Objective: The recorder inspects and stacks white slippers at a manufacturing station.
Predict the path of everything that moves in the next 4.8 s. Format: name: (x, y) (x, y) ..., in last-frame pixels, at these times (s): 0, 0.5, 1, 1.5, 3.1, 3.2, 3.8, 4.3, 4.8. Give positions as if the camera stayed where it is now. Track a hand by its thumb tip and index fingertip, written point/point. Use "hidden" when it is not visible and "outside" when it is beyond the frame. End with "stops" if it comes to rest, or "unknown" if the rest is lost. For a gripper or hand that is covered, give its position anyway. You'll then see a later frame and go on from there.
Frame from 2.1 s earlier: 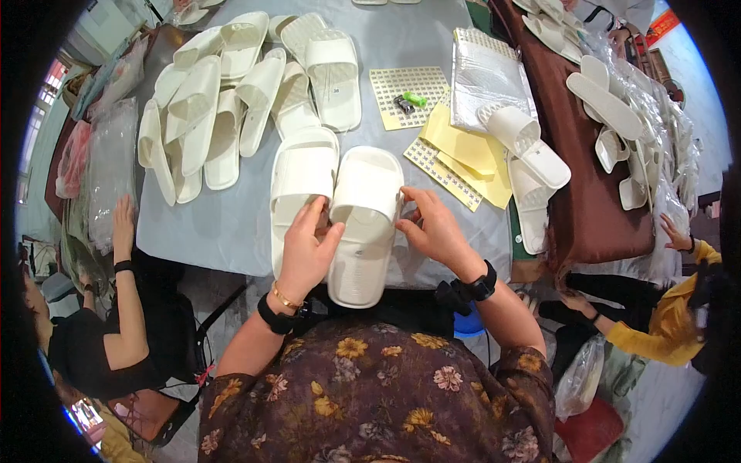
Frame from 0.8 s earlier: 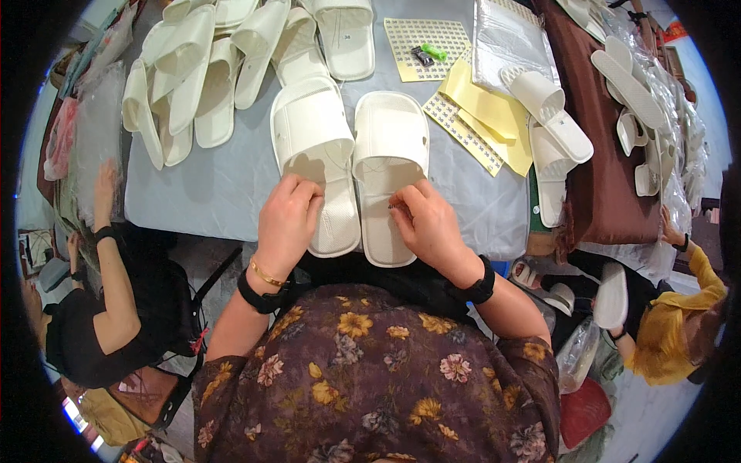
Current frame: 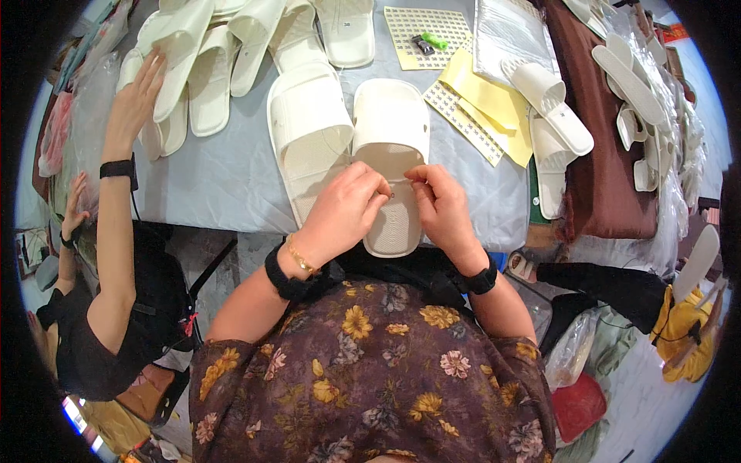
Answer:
white slipper: (390, 160) (387, 161) (384, 162) (204, 30) stops
white slipper: hidden hidden hidden hidden hidden hidden (647, 201) (412, 126) (306, 162)
white slipper: hidden hidden hidden hidden hidden hidden (670, 195) (447, 170) (379, 120)
left hand: (382, 196)/(382, 192) (386, 194)/(387, 189) (382, 200)/(389, 193) (348, 165)/(333, 143) (264, 134)/(260, 107) (279, 150)/(278, 123) (340, 161)/(342, 135) (326, 180)/(342, 134) (283, 173)/(263, 144)
right hand: (416, 184)/(411, 176) (426, 186)/(423, 181) (425, 185)/(422, 181) (430, 175)/(438, 159) (616, 134)/(609, 131) (617, 135)/(611, 132) (668, 237)/(661, 224) (515, 250)/(493, 213) (411, 164)/(433, 133)

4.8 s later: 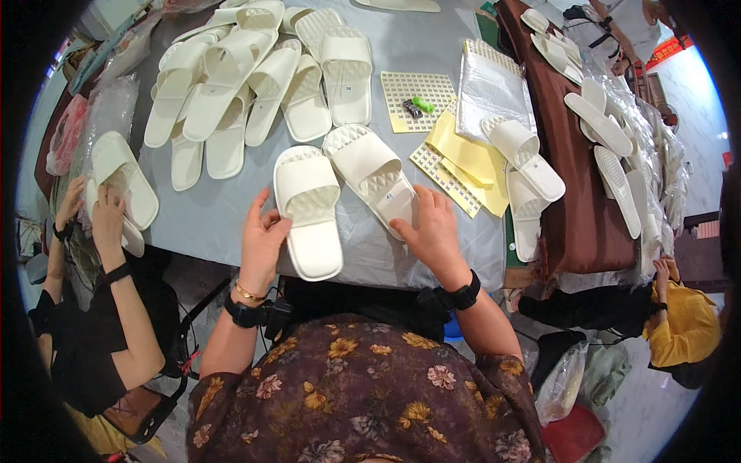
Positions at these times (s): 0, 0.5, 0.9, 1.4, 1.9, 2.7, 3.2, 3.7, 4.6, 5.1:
white slipper: (308, 211) (315, 189) (315, 189) (315, 189) (315, 189) (315, 189) (315, 189) (315, 189) (317, 183) (317, 171)
white slipper: (373, 177) (381, 194) (382, 189) (381, 188) (382, 187) (383, 188) (383, 189) (383, 190) (382, 193) (354, 198)
left hand: (288, 218)/(271, 190) (354, 249)/(366, 231) (373, 249)/(370, 212) stops
right hand: (399, 216)/(419, 189) (397, 239)/(406, 218) (392, 227)/(390, 211) (389, 219)/(391, 213) (390, 219)/(392, 211) (392, 215)/(393, 212) (395, 219)/(397, 216) (393, 214)/(398, 207) (407, 213)/(409, 207) (410, 218)/(412, 212)

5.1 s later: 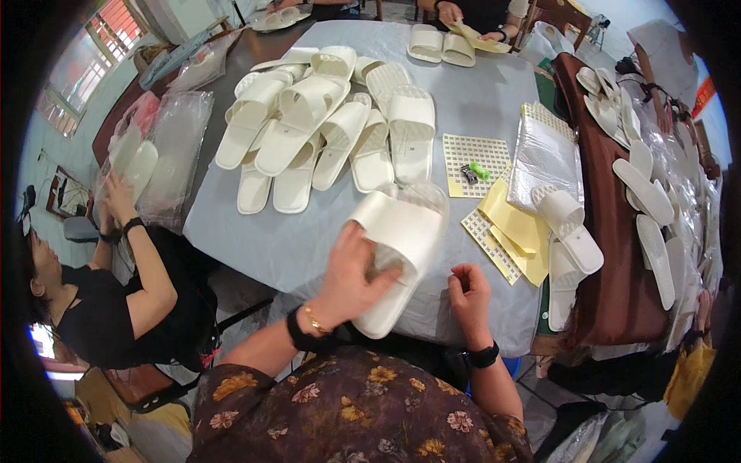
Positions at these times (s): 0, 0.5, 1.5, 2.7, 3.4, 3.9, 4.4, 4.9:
white slipper: (373, 226) (375, 191) (338, 153) hidden hidden hidden hidden hidden
white slipper: (403, 255) (297, 185) (356, 189) hidden hidden hidden hidden hidden
white slipper: hidden hidden hidden (637, 248) (686, 268) (497, 316) (356, 271) (363, 255)
white slipper: hidden hidden hidden (659, 268) (721, 250) (430, 271) (425, 261) (428, 257)
left hand: (396, 271)/(376, 246) (272, 194)/(313, 190) (338, 191)/(340, 170) (313, 189)/(320, 161) (353, 265)/(365, 232) (375, 310)/(392, 264) (330, 253)/(334, 240) (404, 310)/(415, 295)
right hand: (452, 278)/(455, 272) (451, 278)/(453, 272) (455, 278)/(456, 273) (663, 285)/(665, 291) unknown

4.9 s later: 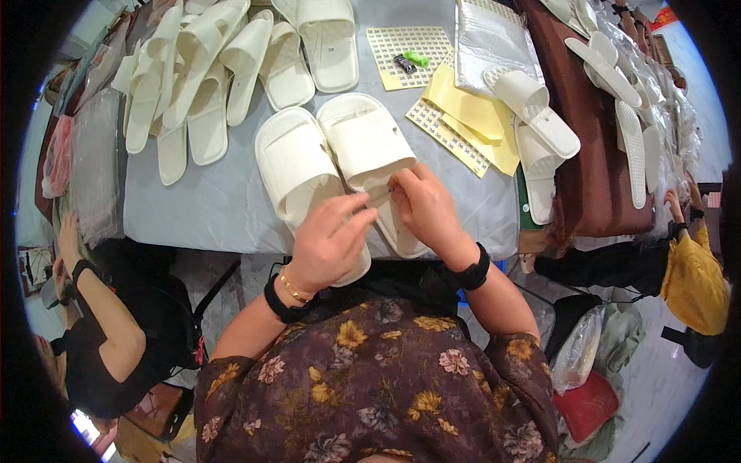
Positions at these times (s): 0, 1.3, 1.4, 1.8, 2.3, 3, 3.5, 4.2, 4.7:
white slipper: (303, 185) (303, 185) (303, 185) (303, 185) (303, 185) (303, 185) (301, 178) (303, 146) (345, 184)
white slipper: (376, 164) (371, 161) (371, 160) (373, 162) (372, 163) (374, 171) (373, 171) (353, 190) (257, 185)
left hand: (363, 232)/(371, 212) (378, 230)/(386, 203) (377, 230)/(386, 204) (379, 231)/(386, 203) (379, 231)/(386, 203) (361, 227)/(367, 211) (350, 214)/(345, 193) (323, 208)/(311, 164) (229, 200)/(226, 171)
right hand: (397, 191)/(396, 184) (401, 189)/(401, 183) (408, 187)/(408, 182) (412, 196)/(409, 192) (406, 190)/(409, 183) (415, 189)/(420, 178) (415, 182)/(423, 174) (417, 190)/(420, 185) (371, 223)/(373, 188)

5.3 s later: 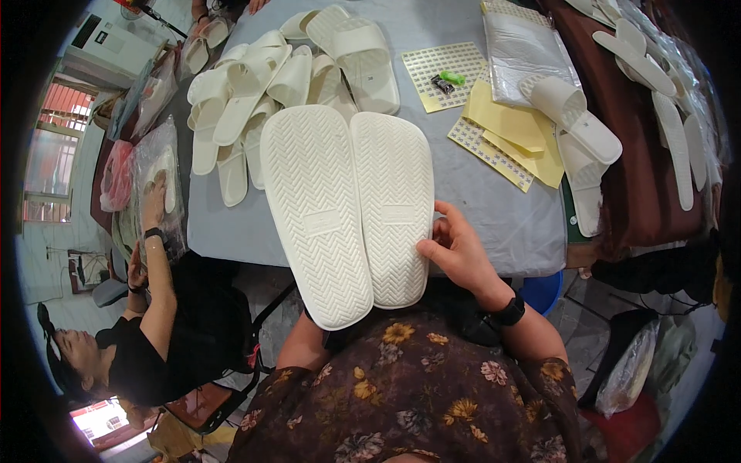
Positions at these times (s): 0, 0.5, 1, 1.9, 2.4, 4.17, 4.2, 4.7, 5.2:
white slipper: (393, 208) (396, 207) (361, 167) (171, 125) stops
white slipper: (316, 214) (322, 215) (292, 178) (214, 92) (213, 71) (195, 87) stops
white slipper: hidden hidden hidden hidden hidden hidden hidden (696, 129) (648, 111)
left hand: (238, 226)/(236, 216) (205, 233)/(203, 229) (308, 238)/(302, 227) (291, 158)/(263, 122) (262, 130)/(248, 108) (331, 103)/(333, 81) (322, 89)/(324, 70) (140, 54)/outside (431, 161)/(435, 106)
right hand: (419, 245)/(425, 207) (420, 244)/(426, 204) (436, 237)/(438, 210) (436, 236)/(432, 228) (445, 231)/(441, 222) (696, 179)/(692, 174) (698, 179)/(694, 174) unknown

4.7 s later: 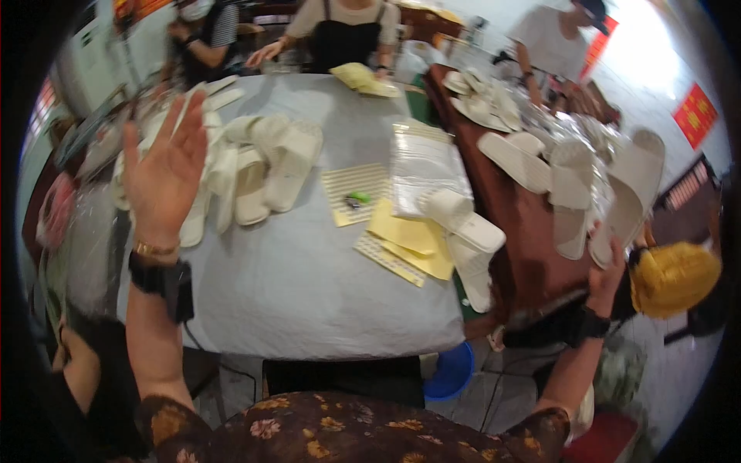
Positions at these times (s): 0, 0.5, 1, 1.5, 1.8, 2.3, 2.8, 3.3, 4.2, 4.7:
white slipper: (570, 197) (483, 218) (294, 270) (266, 287) (268, 283) (265, 272) stops
white slipper: (629, 194) (577, 180) (347, 256) (320, 270) (320, 269) (318, 254) (320, 256) stops
left hand: (130, 125)/(185, 93) (338, 271)/(340, 227) (304, 288)/(309, 280) (264, 308)/(258, 319) (286, 317)/(268, 315) (330, 307)/(325, 283) (333, 318)/(327, 286) unknown
right hand: (614, 239)/(603, 225) (562, 273)/(532, 224) (379, 322)/(362, 291) (350, 311)/(364, 292) (340, 318)/(348, 282) (340, 299)/(337, 292) (341, 299)/(341, 291) (343, 296)/(344, 294) (342, 307)/(345, 300) (349, 293)/(350, 291)

